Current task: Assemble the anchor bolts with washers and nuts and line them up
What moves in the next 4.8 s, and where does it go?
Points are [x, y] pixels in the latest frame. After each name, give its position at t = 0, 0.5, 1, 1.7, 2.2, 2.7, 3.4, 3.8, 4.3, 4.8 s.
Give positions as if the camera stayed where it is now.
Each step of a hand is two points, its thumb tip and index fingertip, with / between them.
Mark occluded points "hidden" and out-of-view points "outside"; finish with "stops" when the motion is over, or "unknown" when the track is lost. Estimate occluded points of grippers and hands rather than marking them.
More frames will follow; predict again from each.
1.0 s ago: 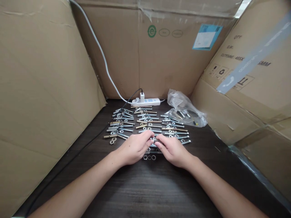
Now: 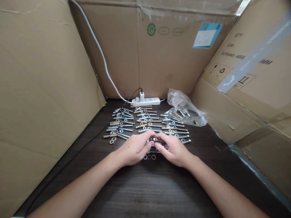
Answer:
left hand: [153, 143]/[157, 139] [151, 141]/[157, 139] [152, 140]/[153, 144] [150, 140]/[155, 141] [151, 142]/[153, 145] [150, 141]/[157, 139] [152, 142]/[157, 144] [152, 142]/[154, 143] [152, 142]/[157, 142] [153, 142]/[153, 144]

